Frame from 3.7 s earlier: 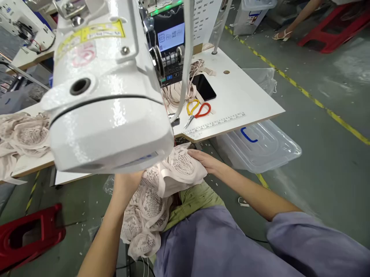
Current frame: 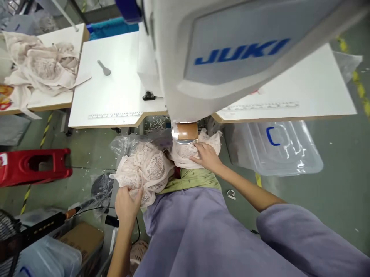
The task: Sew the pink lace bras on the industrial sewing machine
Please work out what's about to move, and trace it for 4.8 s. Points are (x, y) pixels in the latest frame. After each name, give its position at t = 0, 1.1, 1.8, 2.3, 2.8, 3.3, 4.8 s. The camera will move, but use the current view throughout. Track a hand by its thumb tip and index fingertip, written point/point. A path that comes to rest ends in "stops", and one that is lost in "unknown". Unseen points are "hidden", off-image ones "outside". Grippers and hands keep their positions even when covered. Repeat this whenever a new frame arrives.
pink lace bra: (194, 150) (204, 141) (204, 141) hidden hidden hidden hidden
pink lace bra: (142, 169) (248, 193) hidden hidden hidden hidden hidden
left hand: (142, 187)/(135, 187) (191, 166)/(186, 170) (221, 169)/(201, 179) (174, 125)/(158, 138) (172, 124)/(157, 136) (169, 125)/(154, 138) (175, 123)/(163, 127)
right hand: (189, 155)/(193, 143) (218, 184)/(235, 193) (218, 183)/(204, 154) (194, 121)/(213, 128) (197, 126)/(189, 129) (213, 157)/(205, 156) (197, 126)/(203, 131)

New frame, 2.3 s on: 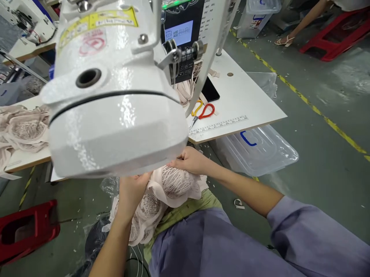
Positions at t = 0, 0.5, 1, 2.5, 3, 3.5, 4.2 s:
pink lace bra: (171, 185) (169, 179) (176, 185) (167, 180) (166, 187) (178, 172) (178, 171)
left hand: (151, 168)/(138, 186) (149, 168)/(138, 183) (147, 169)/(135, 186) (152, 166)/(143, 171) (139, 162)/(129, 166) (141, 161)/(131, 161) (137, 164)/(135, 163)
right hand: (164, 164)/(184, 164) (170, 165)/(168, 164) (195, 186)/(190, 185) (169, 168)/(176, 169) unknown

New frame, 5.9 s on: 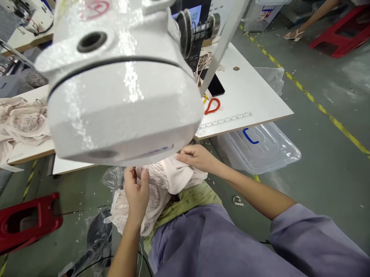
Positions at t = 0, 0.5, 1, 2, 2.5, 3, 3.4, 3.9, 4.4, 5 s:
pink lace bra: (171, 174) (173, 174) (188, 173) (197, 168) stops
pink lace bra: (145, 208) (145, 208) (145, 208) (168, 247) (201, 219) (188, 208) (174, 180) (172, 177) (171, 176) (190, 182)
left hand: (145, 171)/(139, 166) (177, 185)/(163, 172) unknown
right hand: (175, 156)/(188, 162) (185, 163)/(196, 168) (221, 154)/(231, 161) (171, 253)/(184, 236) (212, 233)/(226, 228) (192, 200)/(182, 178) (173, 162)/(170, 155) (169, 156)/(167, 145) (190, 190)/(177, 183) (208, 181)/(203, 184)

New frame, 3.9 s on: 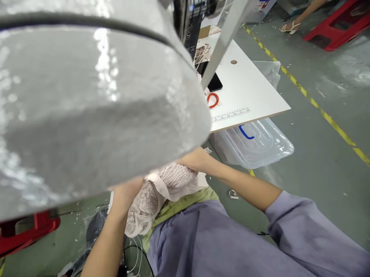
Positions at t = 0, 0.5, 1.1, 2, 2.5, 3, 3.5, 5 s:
pink lace bra: (169, 182) (167, 182) (193, 201) (195, 233) (226, 245) (221, 245) (202, 265) (171, 174)
left hand: (148, 164)/(138, 178) (142, 165)/(129, 179) (161, 191)/(158, 181) (177, 184)/(176, 195) (191, 202)/(181, 216) (198, 218)/(194, 226) (194, 208)/(190, 216) (139, 159)/(127, 161)
right hand: (166, 158)/(164, 145) (188, 191)/(174, 183) (207, 183)/(202, 186) (187, 215)/(191, 226) (200, 205)/(188, 218) unknown

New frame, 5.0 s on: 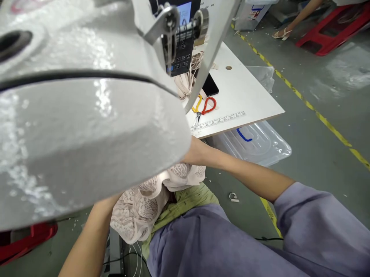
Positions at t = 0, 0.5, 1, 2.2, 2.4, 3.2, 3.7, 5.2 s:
pink lace bra: (169, 178) (169, 179) (172, 169) (169, 181) (168, 181) (171, 174) (182, 173) (187, 176)
pink lace bra: (132, 217) (132, 217) (132, 217) (132, 217) (132, 217) (132, 217) (132, 217) (194, 233)
right hand: (162, 162)/(165, 152) (168, 156)/(164, 145) (188, 153)/(181, 156) (159, 162)/(177, 164) (159, 162)/(176, 163) (183, 165)/(194, 172) (213, 154)/(217, 161) (204, 233)/(221, 225)

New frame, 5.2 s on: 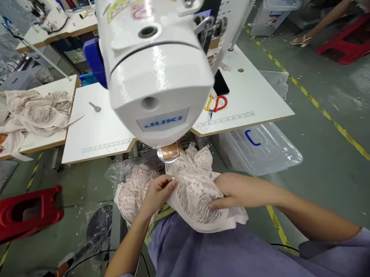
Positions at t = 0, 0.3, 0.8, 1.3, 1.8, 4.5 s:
pink lace bra: (199, 202) (195, 179) (183, 154) (179, 160) (187, 158) (183, 154)
left hand: (176, 181)/(176, 187) (189, 169)/(181, 181) (159, 149)/(153, 161) unknown
right hand: (208, 206)/(223, 203) (192, 171)/(191, 171) (177, 143)/(182, 150) (184, 162)/(174, 155) (198, 169)/(193, 170) (192, 155)/(181, 152)

